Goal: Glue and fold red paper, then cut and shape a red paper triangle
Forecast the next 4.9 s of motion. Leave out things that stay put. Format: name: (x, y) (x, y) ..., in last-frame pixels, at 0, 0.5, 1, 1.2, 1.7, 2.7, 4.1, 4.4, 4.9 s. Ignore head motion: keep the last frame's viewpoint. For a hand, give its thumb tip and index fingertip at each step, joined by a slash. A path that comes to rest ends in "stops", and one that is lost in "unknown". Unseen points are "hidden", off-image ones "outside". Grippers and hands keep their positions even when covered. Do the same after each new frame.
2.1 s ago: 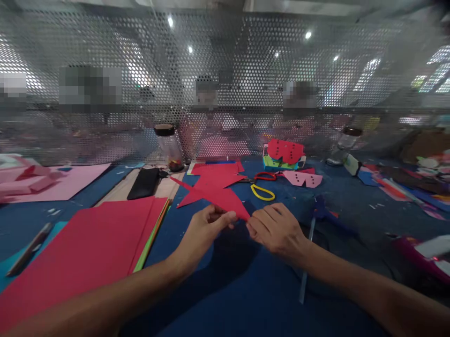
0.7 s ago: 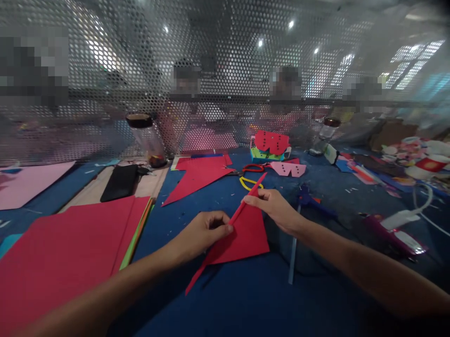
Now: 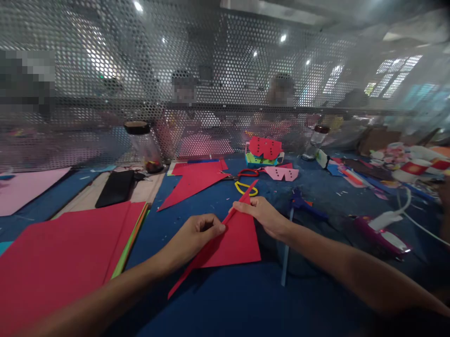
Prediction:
folded red paper triangle: (234, 241) (232, 242) (238, 227) (236, 224) (231, 229) (217, 217) (215, 227) (214, 217) (214, 217)
blue hot glue gun: (300, 202) (300, 202) (300, 202) (300, 202) (300, 202) (299, 201) (225, 217) (222, 224) (219, 227)
left hand: (228, 223)/(220, 236) (228, 225)/(219, 239) (226, 224)/(221, 234) (220, 221)/(217, 228) (211, 228)/(209, 232) (202, 226)/(199, 228) (194, 232)/(195, 227) (192, 234)/(194, 229) (189, 234)/(192, 231)
right hand: (233, 205)/(231, 214) (231, 210)/(231, 215) (242, 193)/(244, 203) (245, 188)/(246, 203) (243, 190)/(239, 202) (306, 207)/(306, 202) (226, 230)/(233, 225) (225, 236)/(233, 231) (222, 239)/(228, 235)

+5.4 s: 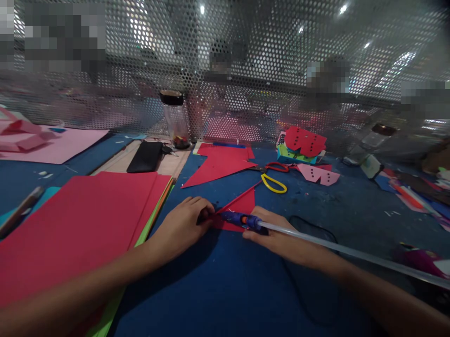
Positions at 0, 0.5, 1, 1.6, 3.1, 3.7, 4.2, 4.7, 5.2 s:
folded red paper triangle: (238, 207) (238, 206) (238, 205) (234, 217) (237, 215) stops
blue hot glue gun: (243, 221) (245, 220) (248, 217) (253, 214) (264, 207) (267, 204) (278, 196) (320, 200) (316, 206)
right hand: (244, 233)/(251, 231) (246, 231)/(255, 231) (250, 228)/(259, 227) (254, 224)/(263, 225) (262, 218)/(264, 217) (265, 214)/(269, 215) (272, 208)/(268, 205) (322, 210)/(325, 198) (319, 213)/(319, 201)

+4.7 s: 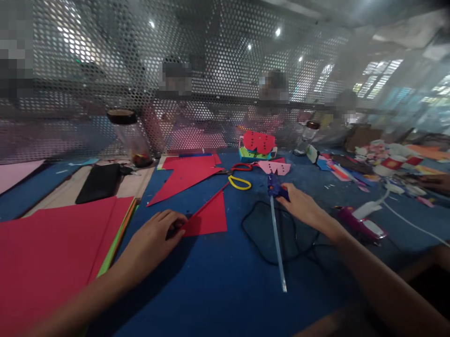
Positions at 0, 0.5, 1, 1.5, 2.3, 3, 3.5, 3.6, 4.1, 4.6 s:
folded red paper triangle: (210, 216) (210, 217) (206, 225) (207, 228) (208, 226) (209, 225) (208, 226) (208, 228) (208, 228) (211, 224)
blue hot glue gun: (276, 188) (273, 194) (269, 195) stops
left hand: (184, 228)/(186, 224) (181, 227)/(186, 225) (174, 225)/(184, 225) (177, 225)/(185, 228) (174, 226)/(193, 220) (187, 225)/(198, 218) (191, 224)/(198, 218) stops
right hand: (279, 196)/(281, 186) (277, 200)/(276, 189) (216, 204)/(213, 205) (217, 207)/(217, 206) (221, 203)/(219, 206) (221, 203)/(217, 204) (215, 208)/(205, 212) (214, 211)/(203, 215) (213, 211)/(203, 215) (225, 202)/(219, 208)

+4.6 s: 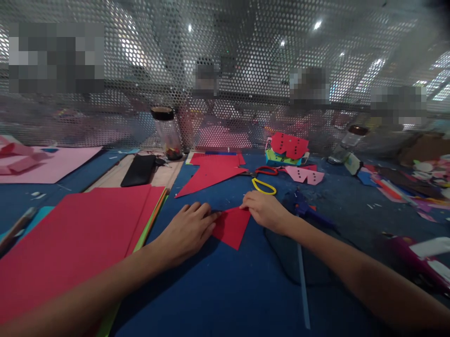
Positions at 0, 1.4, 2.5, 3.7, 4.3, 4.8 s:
folded red paper triangle: (231, 226) (227, 226) (225, 226) (221, 229) (217, 225) (218, 227)
left hand: (214, 223)/(220, 215) (193, 232)/(198, 225) (197, 216)/(200, 217) (198, 212)/(202, 216) (198, 211)/(200, 213) (200, 214)/(205, 216)
right hand: (247, 205)/(240, 211) (250, 204)/(243, 210) (246, 205)/(246, 207) (244, 206)/(240, 206) (242, 227)/(232, 222) (232, 245)/(230, 244)

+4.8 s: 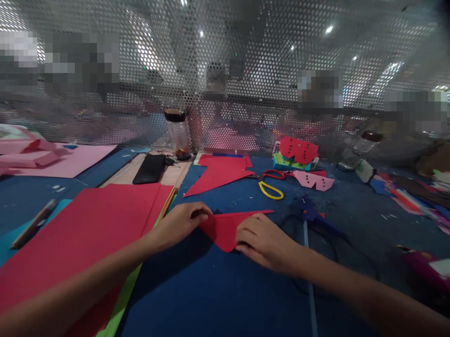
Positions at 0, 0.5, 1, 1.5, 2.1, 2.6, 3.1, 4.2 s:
left hand: (208, 214)/(212, 217) (226, 236)/(227, 234) (221, 232)/(220, 235) (225, 251)/(235, 244) (230, 259)/(234, 235) (233, 265)/(233, 234) (233, 266)/(233, 234) (232, 260)/(232, 240)
right hand: (239, 248)/(237, 247) (237, 239)/(238, 239) (240, 233)/(239, 231) (238, 233)/(236, 231) (240, 236)/(236, 232) (240, 235)/(237, 232) (240, 234)/(237, 232) (237, 242)/(235, 239)

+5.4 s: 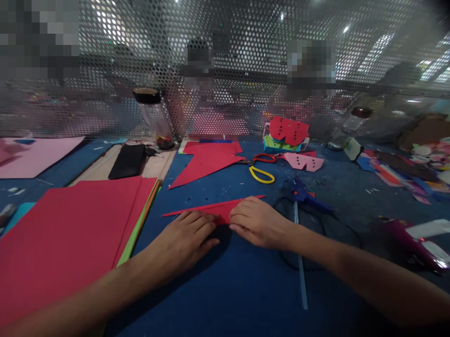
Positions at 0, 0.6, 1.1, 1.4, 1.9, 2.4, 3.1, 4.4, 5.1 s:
left hand: (218, 239)/(221, 227) (215, 237)/(217, 228) (213, 236)/(216, 227) (212, 233)/(215, 229) (220, 217)/(215, 220) (222, 218)/(215, 219) (203, 223)/(211, 221) (213, 208)/(213, 206) (209, 210)/(205, 209)
right hand: (232, 228)/(230, 225) (237, 224)/(237, 225) (241, 222)/(240, 225) (238, 216)/(241, 221) (232, 218)/(235, 216) (237, 218)/(235, 216) (244, 217)/(236, 216) (239, 197)/(237, 198) (266, 158)/(263, 156)

